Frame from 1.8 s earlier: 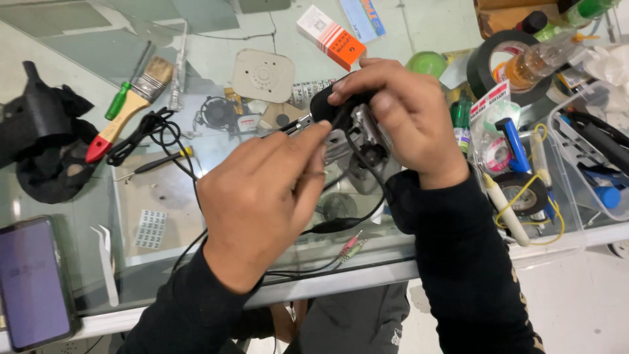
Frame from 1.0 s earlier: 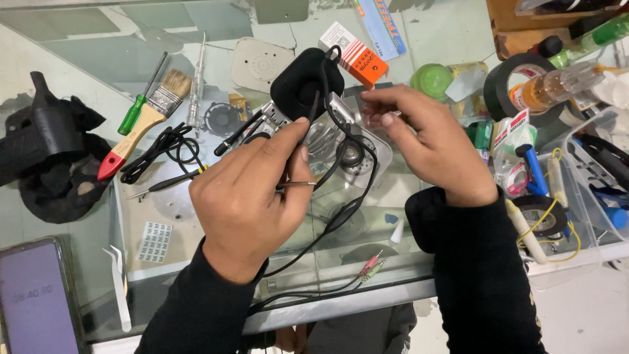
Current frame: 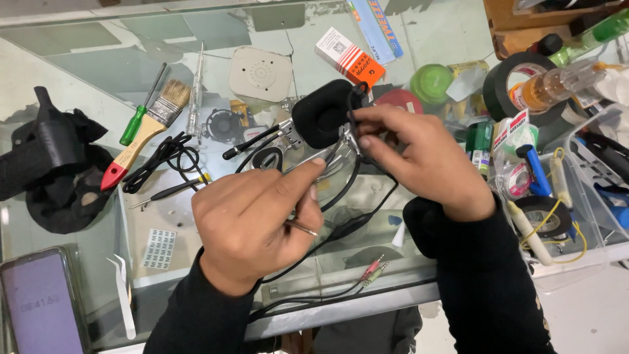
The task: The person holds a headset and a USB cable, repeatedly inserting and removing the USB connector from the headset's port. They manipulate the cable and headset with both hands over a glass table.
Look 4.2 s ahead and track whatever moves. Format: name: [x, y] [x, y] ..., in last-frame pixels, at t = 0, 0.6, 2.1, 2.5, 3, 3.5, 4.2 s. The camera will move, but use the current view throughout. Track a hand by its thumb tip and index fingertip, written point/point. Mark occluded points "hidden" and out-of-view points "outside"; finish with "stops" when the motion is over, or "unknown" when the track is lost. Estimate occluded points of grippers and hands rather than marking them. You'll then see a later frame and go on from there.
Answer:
black and silver wired headset: [316, 148] [315, 155] [327, 157] [326, 158] [326, 159] [323, 161] [319, 159]
small metal-shaft screwdriver: [297, 225] [304, 226] [332, 258] [337, 254] [326, 256] [320, 256] [331, 230]
left hand: [298, 182]/[319, 166] [310, 187]/[322, 168] [341, 195]/[335, 174] [326, 185]/[336, 176] [316, 194]/[327, 188] [334, 186]/[307, 212] [308, 177]/[317, 202]
right hand: [366, 144]/[352, 116] [365, 161]/[345, 140] [402, 162]/[405, 128] [398, 164]/[405, 107] [409, 155]/[419, 120] [416, 154]/[420, 125] [390, 153]/[397, 126]

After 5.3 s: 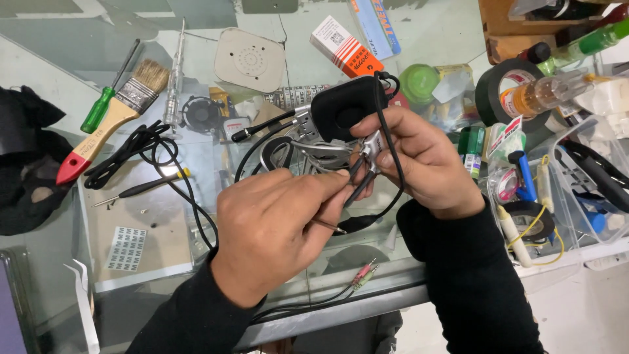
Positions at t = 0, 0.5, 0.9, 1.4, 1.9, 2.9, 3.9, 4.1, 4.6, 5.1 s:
black and silver wired headset: [329, 148] [337, 140] [343, 139] [341, 135] [336, 132] [353, 156] [332, 147] [330, 141] [324, 127] [313, 132]
small metal-shaft screwdriver: [324, 224] [317, 204] [314, 218] [314, 215] [312, 212] [343, 244] [349, 241] [347, 226] [315, 212] [281, 197]
left hand: [343, 186]/[340, 181] [335, 187]/[335, 168] [341, 188]/[346, 164] [340, 180]/[346, 159] [333, 176]/[336, 157] [362, 207]/[365, 189] [349, 190]/[331, 216] [347, 185]/[335, 197] [329, 174]/[331, 181] [302, 179]/[309, 167]
right hand: [379, 156]/[358, 131] [373, 143]/[347, 108] [377, 144]/[349, 110] [375, 143]/[345, 112] [359, 154]/[338, 115] [393, 185]/[360, 181] [373, 180]/[354, 180] [369, 170]/[348, 173] [353, 138]/[335, 143] [339, 154]/[321, 159]

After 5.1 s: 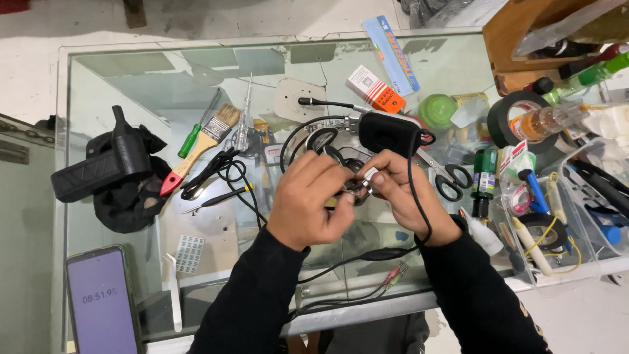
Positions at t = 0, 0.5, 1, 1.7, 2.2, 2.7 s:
black and silver wired headset: [354, 155] [361, 158] [381, 162] [387, 159] [375, 169] [351, 173]
small metal-shaft screwdriver: [333, 201] [308, 189] [289, 196] [299, 163] [323, 172] hidden
left hand: [348, 188]/[352, 180] [316, 171]/[329, 165] [289, 205]/[295, 194] [320, 176]/[320, 173] [329, 171]/[331, 168] [283, 201]/[297, 200]
right hand: [373, 172]/[358, 176] [393, 158]/[376, 164] [431, 136]/[407, 143] [413, 169]/[390, 146] [384, 206]/[375, 193] [361, 226]/[353, 212]

